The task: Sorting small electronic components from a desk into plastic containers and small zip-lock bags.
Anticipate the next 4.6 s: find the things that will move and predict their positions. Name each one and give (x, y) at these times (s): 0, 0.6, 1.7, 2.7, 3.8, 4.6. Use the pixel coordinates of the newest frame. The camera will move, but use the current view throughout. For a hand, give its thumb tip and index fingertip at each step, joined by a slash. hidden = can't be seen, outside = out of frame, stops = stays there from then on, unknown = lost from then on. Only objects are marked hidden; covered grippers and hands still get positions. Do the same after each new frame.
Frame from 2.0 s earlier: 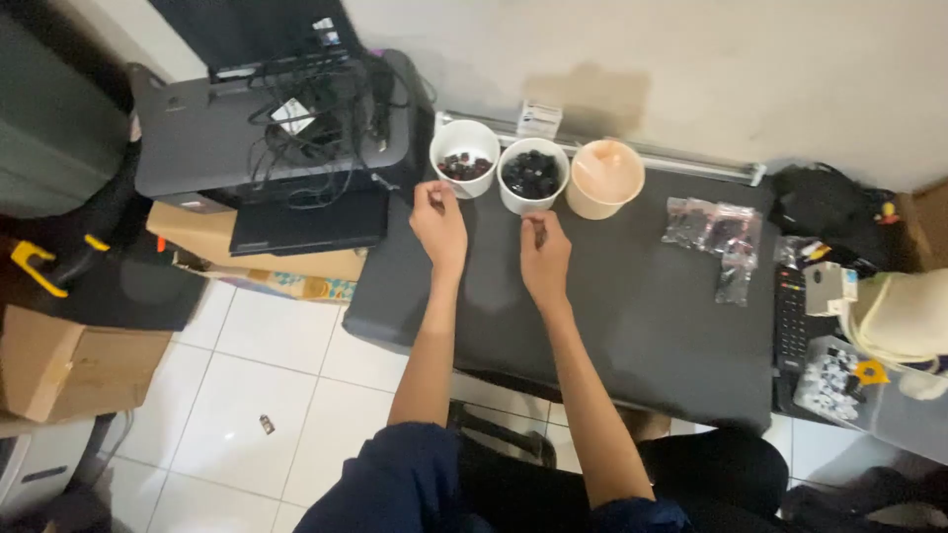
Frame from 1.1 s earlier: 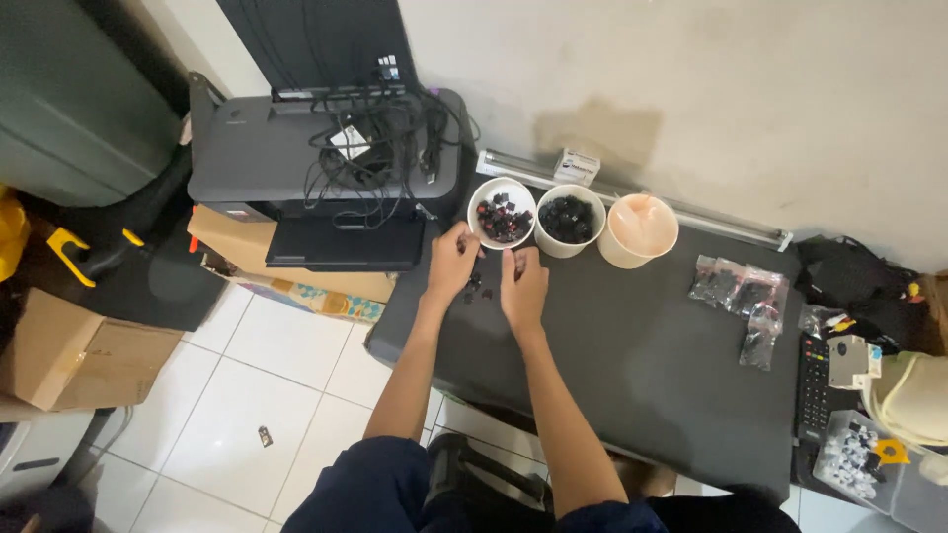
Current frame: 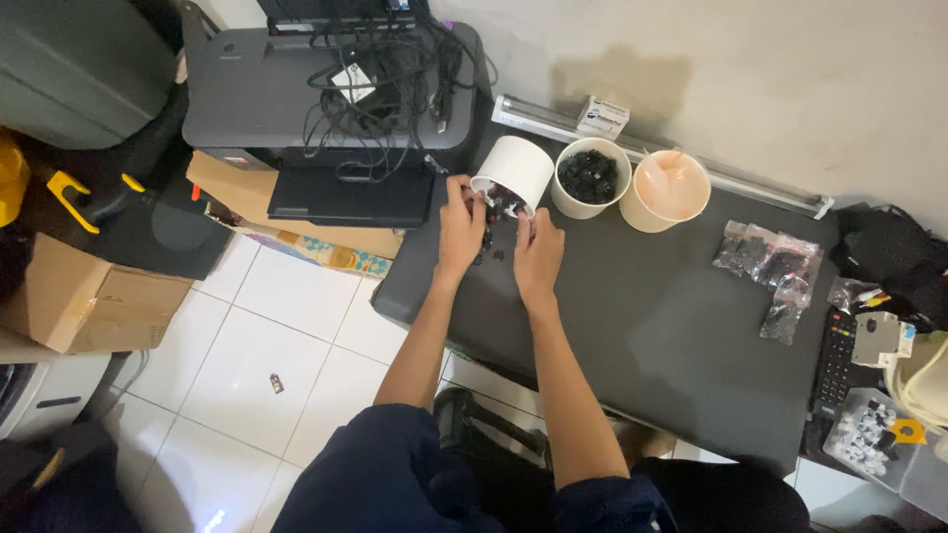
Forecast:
left hand: (476, 195)/(472, 187) (486, 198)/(473, 187) (488, 191)/(474, 154) (494, 215)/(493, 206) (582, 241)/(581, 223) (600, 269)/(611, 255)
right hand: (525, 214)/(527, 233) (524, 213)/(526, 230) (533, 190)/(523, 204) (519, 234)/(515, 219) (577, 245)/(580, 234) (617, 270)/(624, 256)

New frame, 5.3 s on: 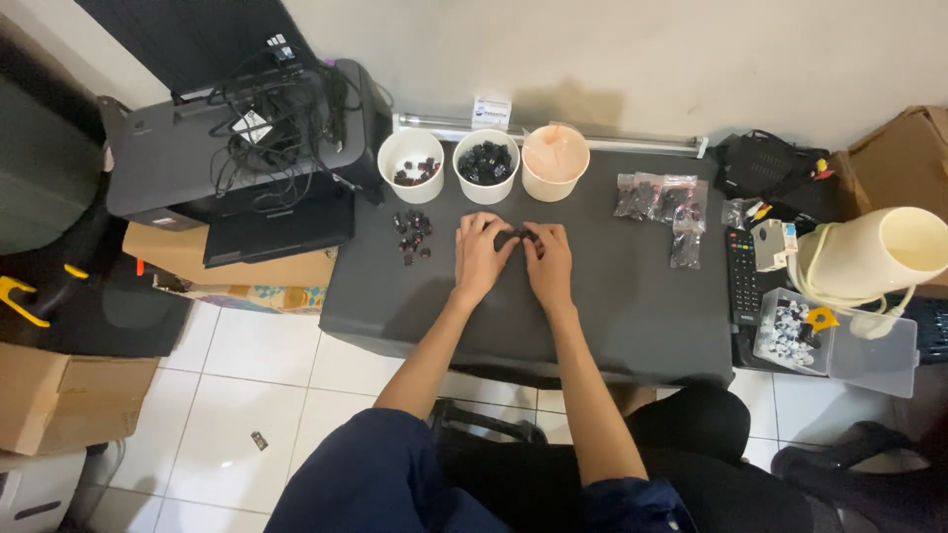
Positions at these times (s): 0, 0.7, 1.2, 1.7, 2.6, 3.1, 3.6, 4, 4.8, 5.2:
left hand: (515, 240)/(510, 233) (510, 238)/(512, 222) (517, 240)/(514, 231) (519, 238)/(514, 228) (389, 214)/(393, 204) (390, 223)/(393, 214) (385, 219)/(382, 207) (391, 208)/(389, 204) (491, 237)/(491, 222) (515, 247)/(512, 232)
right hand: (528, 240)/(526, 224) (544, 237)/(539, 223) (544, 246)/(550, 213) (535, 245)/(533, 237) (454, 238)/(451, 222) (429, 236)/(419, 215) (433, 238)/(428, 225) (439, 242)/(432, 229) (506, 235)/(514, 222) (526, 249)/(543, 236)

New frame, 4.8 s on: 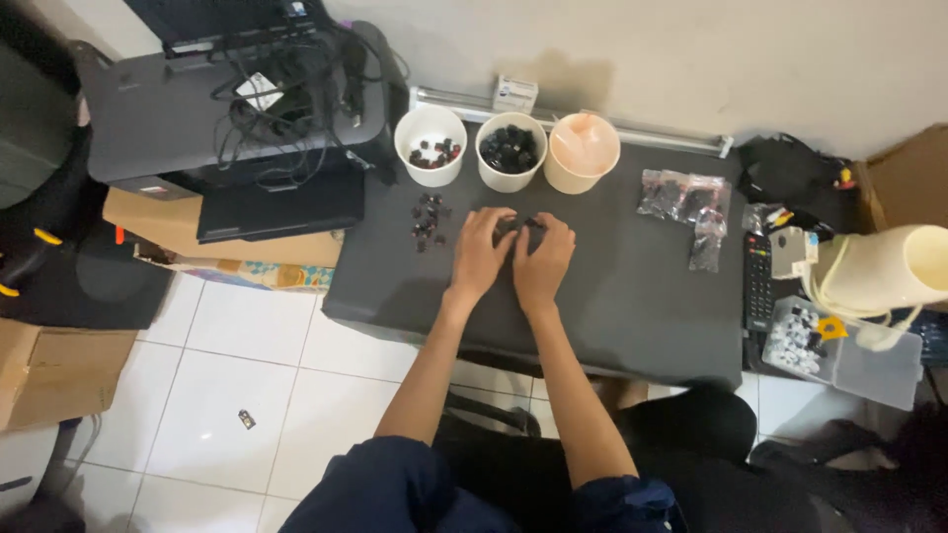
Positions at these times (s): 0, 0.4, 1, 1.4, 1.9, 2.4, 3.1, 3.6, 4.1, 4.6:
left hand: (514, 230)/(515, 215) (537, 242)/(535, 226) (536, 240)/(532, 225) (536, 236)/(533, 224) (502, 219)/(509, 210) (405, 194)/(406, 191) (421, 202)/(416, 201) (499, 218)/(494, 211) (541, 248)/(531, 246) (532, 249)/(533, 232)
right hand: (528, 228)/(539, 216) (545, 243)/(565, 231) (554, 244)/(564, 233) (575, 218)/(580, 206) (507, 211)/(509, 206) (458, 217)/(453, 197) (451, 222)/(447, 211) (528, 234)/(526, 222) (554, 262)/(558, 252) (549, 259)/(550, 248)

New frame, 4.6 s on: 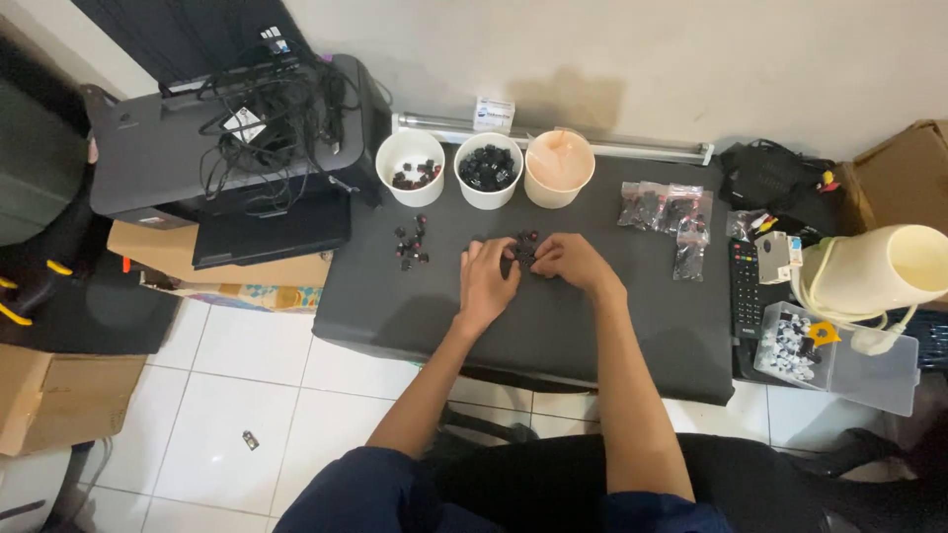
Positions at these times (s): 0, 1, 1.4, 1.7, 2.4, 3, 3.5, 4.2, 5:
left hand: (513, 263)/(514, 246) (515, 260)/(512, 252) (514, 260)/(512, 255) (508, 256)/(511, 247) (423, 236)/(409, 230) (413, 224)/(408, 216) (480, 251)/(477, 241) (521, 269)/(519, 266) (517, 275)/(512, 273)
right hand: (531, 272)/(532, 260) (533, 264)/(539, 249) (536, 265)/(540, 251) (537, 256)/(545, 248) (437, 233)/(419, 215) (429, 231)/(427, 222) (508, 240)/(513, 228) (545, 270)/(549, 263) (537, 276)/(541, 269)

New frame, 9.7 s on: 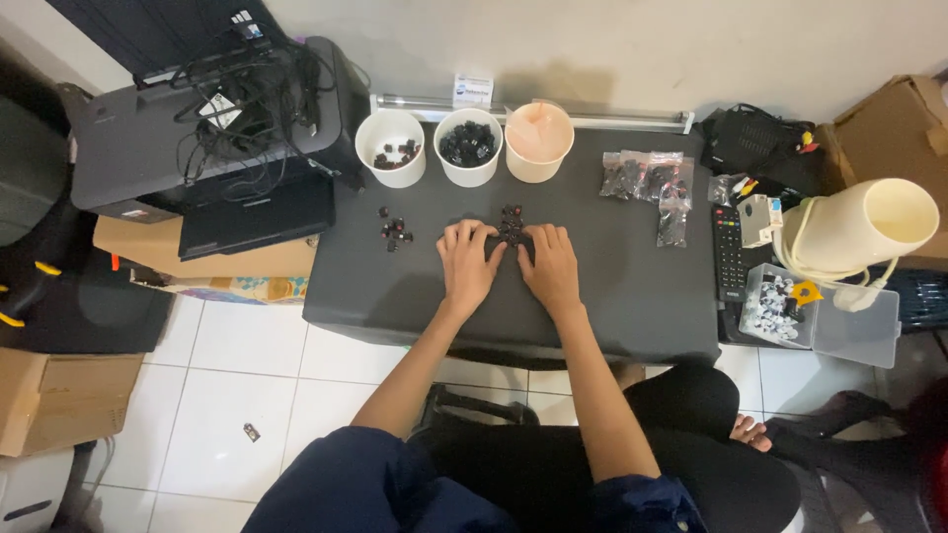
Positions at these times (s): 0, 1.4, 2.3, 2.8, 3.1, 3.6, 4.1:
left hand: (501, 244)/(494, 238) (384, 199)/(380, 201) (501, 244)/(501, 238) (505, 255)/(500, 250) (506, 256)/(496, 248) (503, 244)/(499, 232) (511, 231)/(503, 201)
right hand: (523, 246)/(526, 233) (397, 224)/(398, 218) (524, 234)/(520, 225) (517, 257)/(516, 246) (516, 250)/(520, 240) (523, 226)/(514, 225) (520, 218)/(518, 205)

